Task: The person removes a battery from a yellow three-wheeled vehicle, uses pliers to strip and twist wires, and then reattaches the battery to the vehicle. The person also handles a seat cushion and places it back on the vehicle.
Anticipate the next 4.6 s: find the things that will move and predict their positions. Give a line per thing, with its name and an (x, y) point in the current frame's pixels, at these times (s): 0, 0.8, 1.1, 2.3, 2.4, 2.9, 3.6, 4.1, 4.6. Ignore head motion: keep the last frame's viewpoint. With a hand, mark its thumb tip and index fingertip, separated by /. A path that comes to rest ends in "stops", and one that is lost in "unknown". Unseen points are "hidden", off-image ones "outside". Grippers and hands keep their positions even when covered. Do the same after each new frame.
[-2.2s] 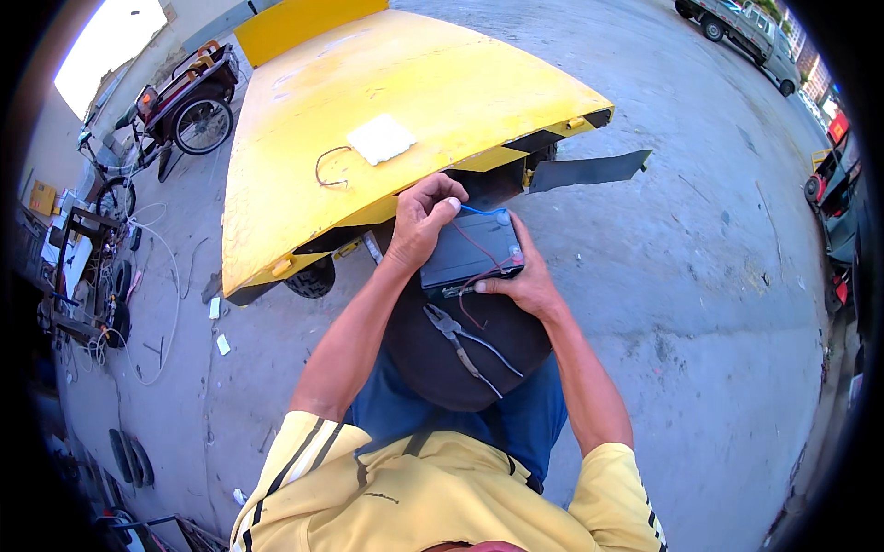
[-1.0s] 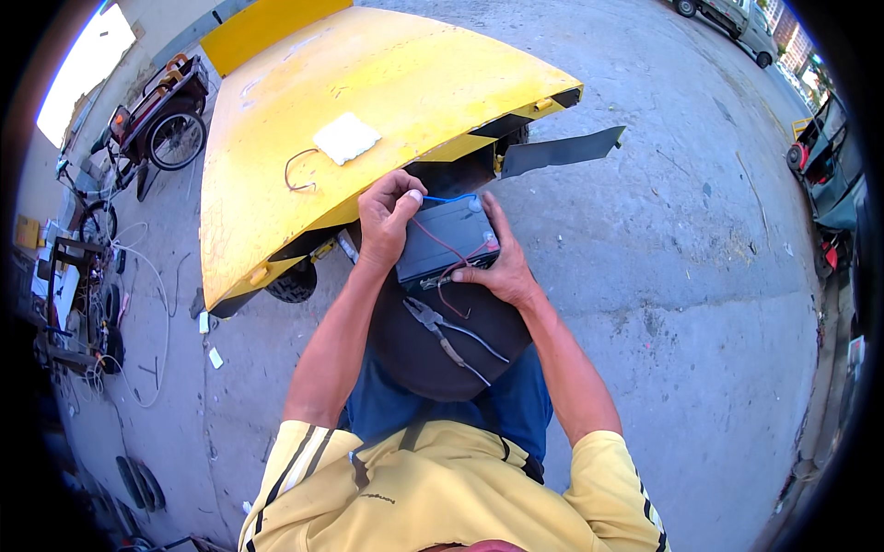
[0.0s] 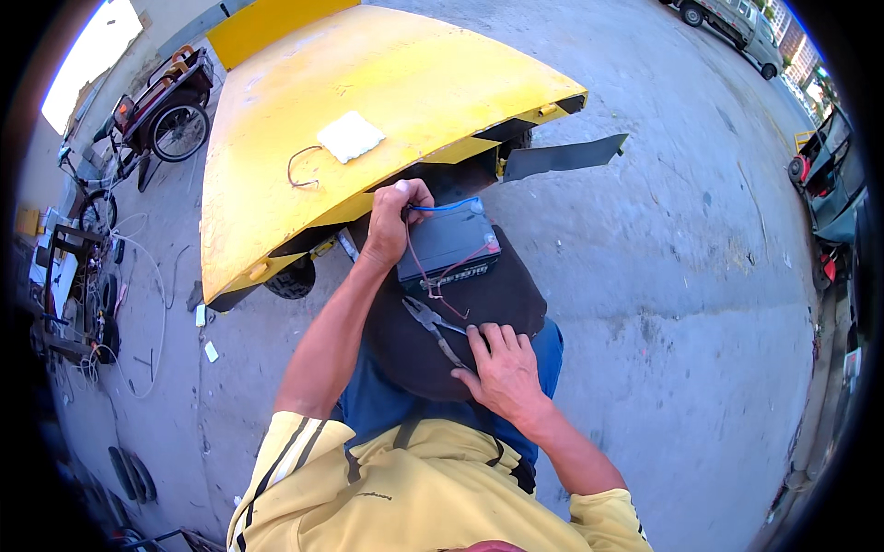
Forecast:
metal pliers: (442, 333) (493, 355) (553, 325) (517, 233) (515, 232) (511, 222) (501, 229) (528, 254) (459, 335)
blue wire: (441, 208) (445, 206) (455, 219) (468, 205) (467, 205) (460, 201) (459, 212) (441, 170) (399, 135)
red battery wire: (425, 276) (454, 251) (445, 264) stops
left hand: (404, 181)/(427, 210) (396, 174)/(436, 189) (445, 222)/(459, 211) (457, 202)/(443, 210) (456, 202)/(443, 211) (450, 204)/(440, 213) (449, 215)/(436, 223) (425, 175)/(427, 195) (411, 158)/(407, 163)
right hand: (461, 374)/(476, 331) (510, 366)/(504, 374) (564, 354)/(541, 344) (555, 228)/(531, 243) (556, 227)/(532, 241) (540, 224)/(521, 249) (533, 231)/(535, 222) (534, 278)/(526, 271) (479, 344)/(485, 330)

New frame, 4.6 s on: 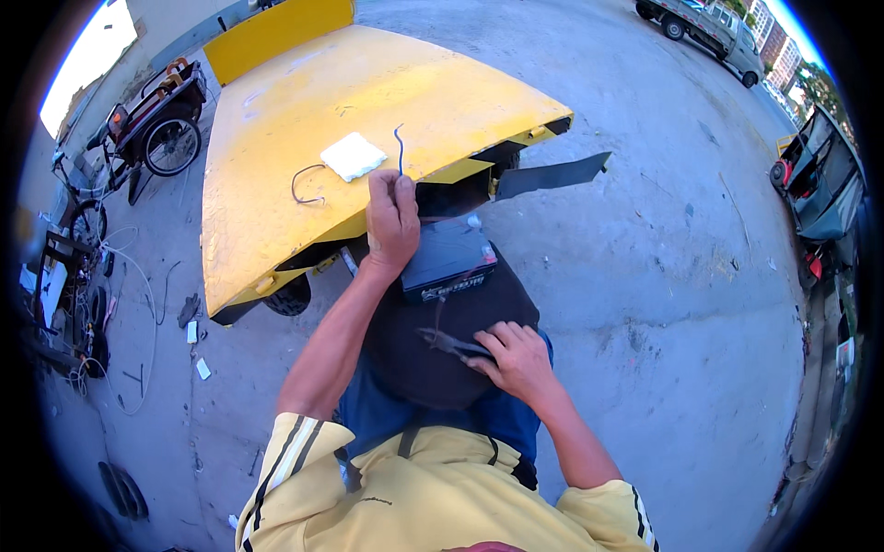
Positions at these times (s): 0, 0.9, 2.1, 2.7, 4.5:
gray-black battery: (449, 258) (451, 255) (450, 252) (450, 252) (283, 405)
metal pliers: (457, 346) (479, 334) (507, 292) (502, 293) (536, 309)
blue wire: (401, 156) (456, 199) stops
red battery wire: (443, 294) (443, 294) (457, 258) (463, 278) hidden
left hand: (412, 178)/(407, 183) (428, 289)/(425, 217) (448, 262)/(439, 262) (449, 274)/(443, 273) (302, 440)/(257, 412)
right hand: (477, 355)/(482, 341) (499, 339)/(509, 335) (519, 305)/(507, 318) (521, 319)/(523, 307) (515, 304)/(515, 291)

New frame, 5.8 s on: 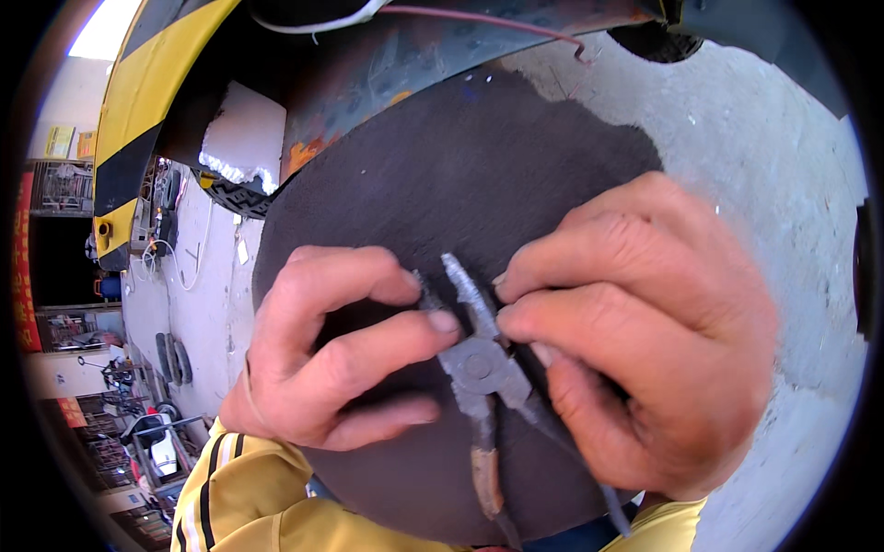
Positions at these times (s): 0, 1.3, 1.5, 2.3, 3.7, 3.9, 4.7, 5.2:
metal pliers: (495, 393) (394, 511) hidden hidden hidden hidden (338, 410) (351, 404)
black treaded wheel: (656, 41) (656, 41) (656, 41) (656, 41) (656, 41) (656, 41) (656, 41) (659, 7)
left hand: (442, 408)/(440, 321) (298, 338)/(261, 246) (316, 329)/(282, 233) (352, 347)/(318, 245) (323, 341)/(302, 259) (322, 336)/(301, 257) (333, 368)/(314, 288) (335, 369)/(309, 301)
right hand: (555, 345)/(535, 309) (380, 377)/(394, 338) (370, 410)/(385, 369) (380, 443)/(396, 411) (366, 480)/(400, 458) (368, 479)/(401, 457) (672, 141)/(662, 150) (634, 11)/(695, 9)

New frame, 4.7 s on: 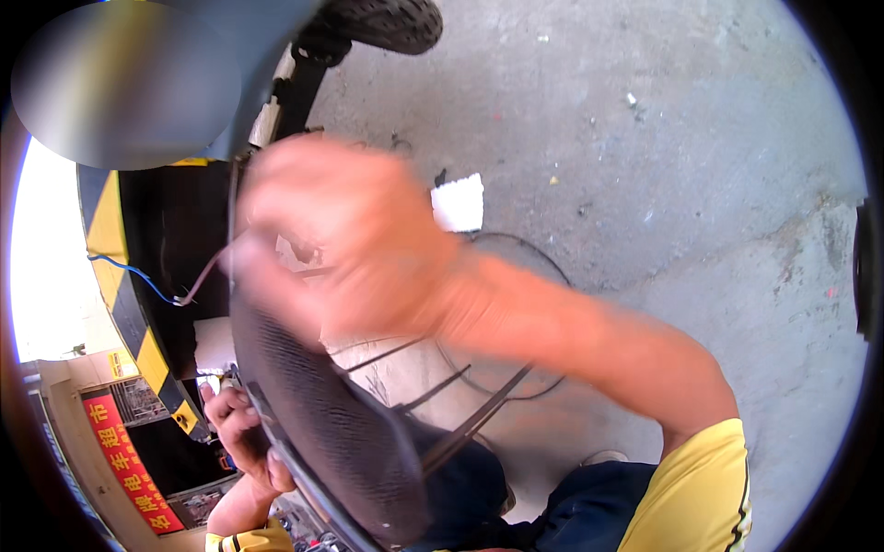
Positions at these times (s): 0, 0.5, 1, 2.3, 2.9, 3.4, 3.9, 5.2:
metal pliers: (293, 472) (312, 470) (331, 479) (354, 477) (363, 499) (348, 511) outside outside
black treaded wheel: (290, 313) (290, 313) (290, 313) (290, 313) (290, 313) (295, 321) (278, 280) (236, 353)
black treaded wheel: (387, 23) (363, 12) (396, 35) stops
left hand: (282, 450)/(256, 415) (300, 452)/(265, 421) (293, 444)/(262, 406) (307, 451)/(273, 443) (286, 352)/(264, 361) (281, 317)/(261, 321) (346, 313)/(322, 312) (286, 326)/(255, 336)
right hand: (265, 267)/(286, 260) (365, 37)/outside (473, 120)/(475, 109) (286, 436)/(300, 412) (302, 423)/(301, 414) (303, 427)/(303, 427) (291, 465)/(282, 488) (302, 458)/(292, 483)

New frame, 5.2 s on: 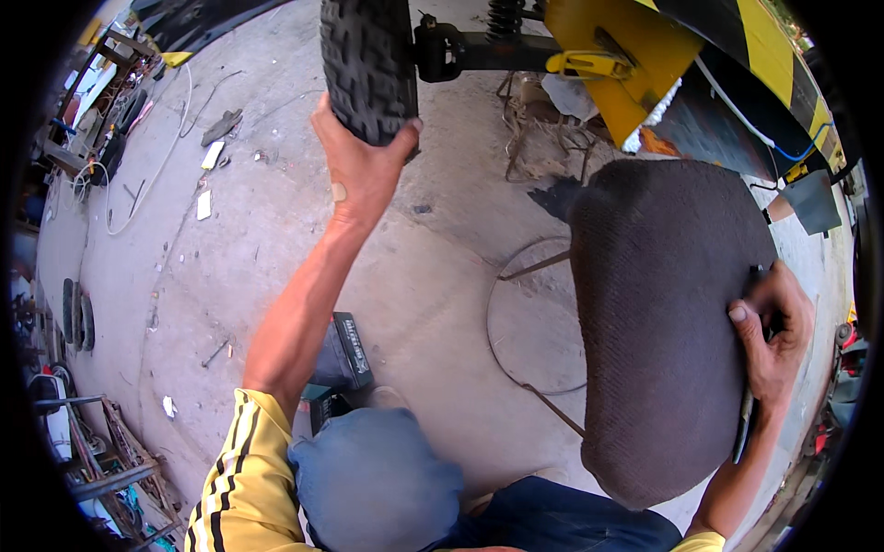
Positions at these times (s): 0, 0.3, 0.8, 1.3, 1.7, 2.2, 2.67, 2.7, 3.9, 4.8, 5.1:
metal pliers: (749, 386) (749, 391) (748, 383) (747, 384) (731, 376) (722, 381) (719, 382) (719, 382) (718, 390) (665, 401) (692, 388)
left hand: (416, 125)/(336, 85) (418, 134)/(341, 89) (410, 115)/(333, 75) (401, 202)/(382, 176) (433, 236)/(446, 219) (688, 330)/(739, 304) (677, 330)/(726, 297) (677, 330)/(727, 297) (672, 334)/(727, 301) (687, 269)/(707, 235) (690, 285)/(689, 244)
right hand: (732, 305)/(760, 312) (735, 304)/(761, 313) (730, 306)/(759, 313) (725, 305)/(754, 312) (698, 275)/(724, 275) (700, 279)/(723, 279) (699, 286)/(720, 282) (700, 287)/(720, 282) (701, 292)/(718, 283) (685, 288)/(697, 259) (724, 338)/(722, 302)

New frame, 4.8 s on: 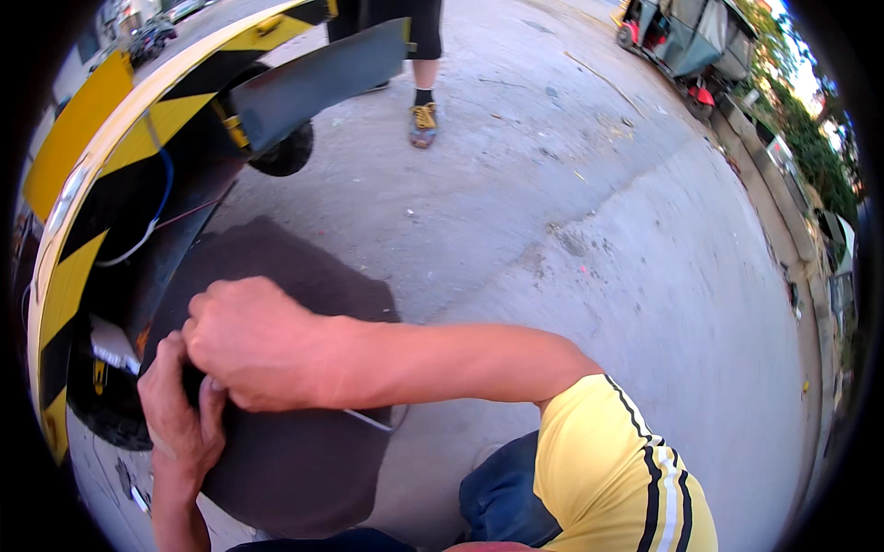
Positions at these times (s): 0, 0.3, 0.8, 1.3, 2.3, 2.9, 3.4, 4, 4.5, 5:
metal pliers: (352, 413) (312, 410) (236, 384) (179, 357) (184, 378) (220, 327) (328, 358) (28, 288) hidden hidden
left hand: (208, 373)/(189, 347) (206, 389)/(190, 367) (213, 384)/(188, 351) (199, 389)/(171, 356) (202, 393)/(171, 353) (234, 361)/(207, 314) (307, 379)/(302, 317) unknown
right hand: (229, 374)/(217, 348) (238, 392)/(226, 367) (226, 374)/(230, 336) (237, 384)/(237, 347) (222, 370)/(223, 337) (266, 373)/(262, 344) (298, 228)/(295, 249) (325, 191)/(321, 212) (305, 236)/(309, 242) (285, 298)/(291, 279)

